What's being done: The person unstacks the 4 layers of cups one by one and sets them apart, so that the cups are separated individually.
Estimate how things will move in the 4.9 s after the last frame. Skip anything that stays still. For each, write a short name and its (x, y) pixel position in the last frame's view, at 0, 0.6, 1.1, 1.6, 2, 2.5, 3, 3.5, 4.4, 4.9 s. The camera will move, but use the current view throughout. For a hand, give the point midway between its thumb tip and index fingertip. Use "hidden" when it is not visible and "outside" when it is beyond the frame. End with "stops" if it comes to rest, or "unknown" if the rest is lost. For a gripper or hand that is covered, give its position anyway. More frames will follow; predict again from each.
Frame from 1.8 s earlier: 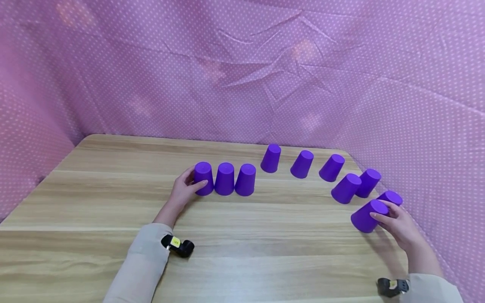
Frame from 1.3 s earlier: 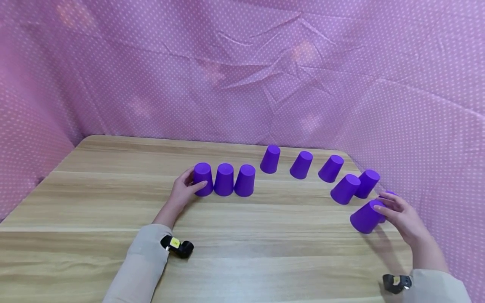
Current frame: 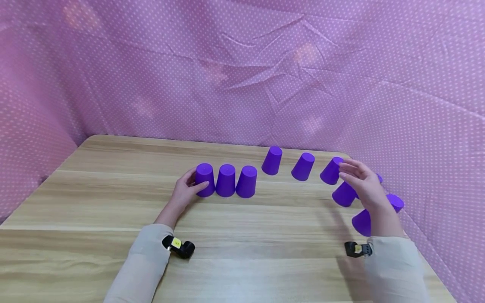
purple plastic cup: (247, 183) (247, 183) (247, 183) (247, 183) (247, 182) (247, 182) (264, 180) (290, 181) (314, 187) (315, 189)
right hand: (337, 167) (296, 164) (267, 170) (249, 173) (245, 174) (245, 174) (263, 171) (289, 173) (314, 179) (315, 181)

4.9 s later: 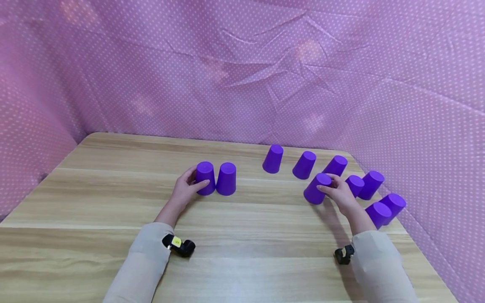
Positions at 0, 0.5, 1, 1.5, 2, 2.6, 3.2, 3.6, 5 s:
purple plastic cup: (227, 179) (227, 179) (227, 179) (227, 179) (227, 179) (227, 179) (227, 179) (226, 180) (245, 177)
right hand: (317, 180) (318, 179) (321, 167) (310, 154) (285, 154) (253, 158) (232, 167) (225, 170) (245, 169)

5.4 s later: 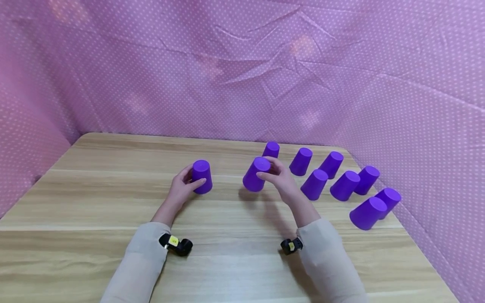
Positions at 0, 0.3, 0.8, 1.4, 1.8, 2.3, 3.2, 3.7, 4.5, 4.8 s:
purple plastic cup: (256, 174) (269, 179) (296, 185) (315, 197) (323, 204) (329, 209) (333, 212) stops
purple plastic cup: (202, 177) (202, 177) (202, 177) (202, 177) (202, 177) (202, 177) (202, 177) (202, 176) (219, 171) (235, 167)
right hand: (257, 166) (270, 170) (297, 177) (315, 190) (323, 196) (331, 200) (336, 205) stops

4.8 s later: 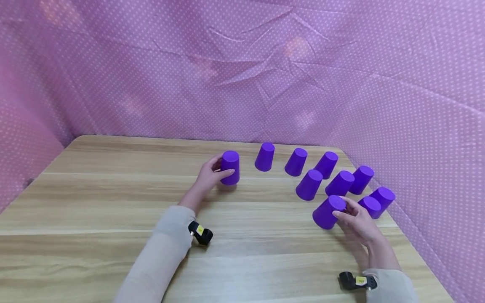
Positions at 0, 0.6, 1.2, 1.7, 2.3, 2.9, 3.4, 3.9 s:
purple plastic cup: (230, 168) (258, 174) (274, 184) (281, 188) (283, 191) (284, 191) (283, 191) hidden
left hand: (227, 162) (256, 167) (272, 176) (278, 181) (282, 184) stops

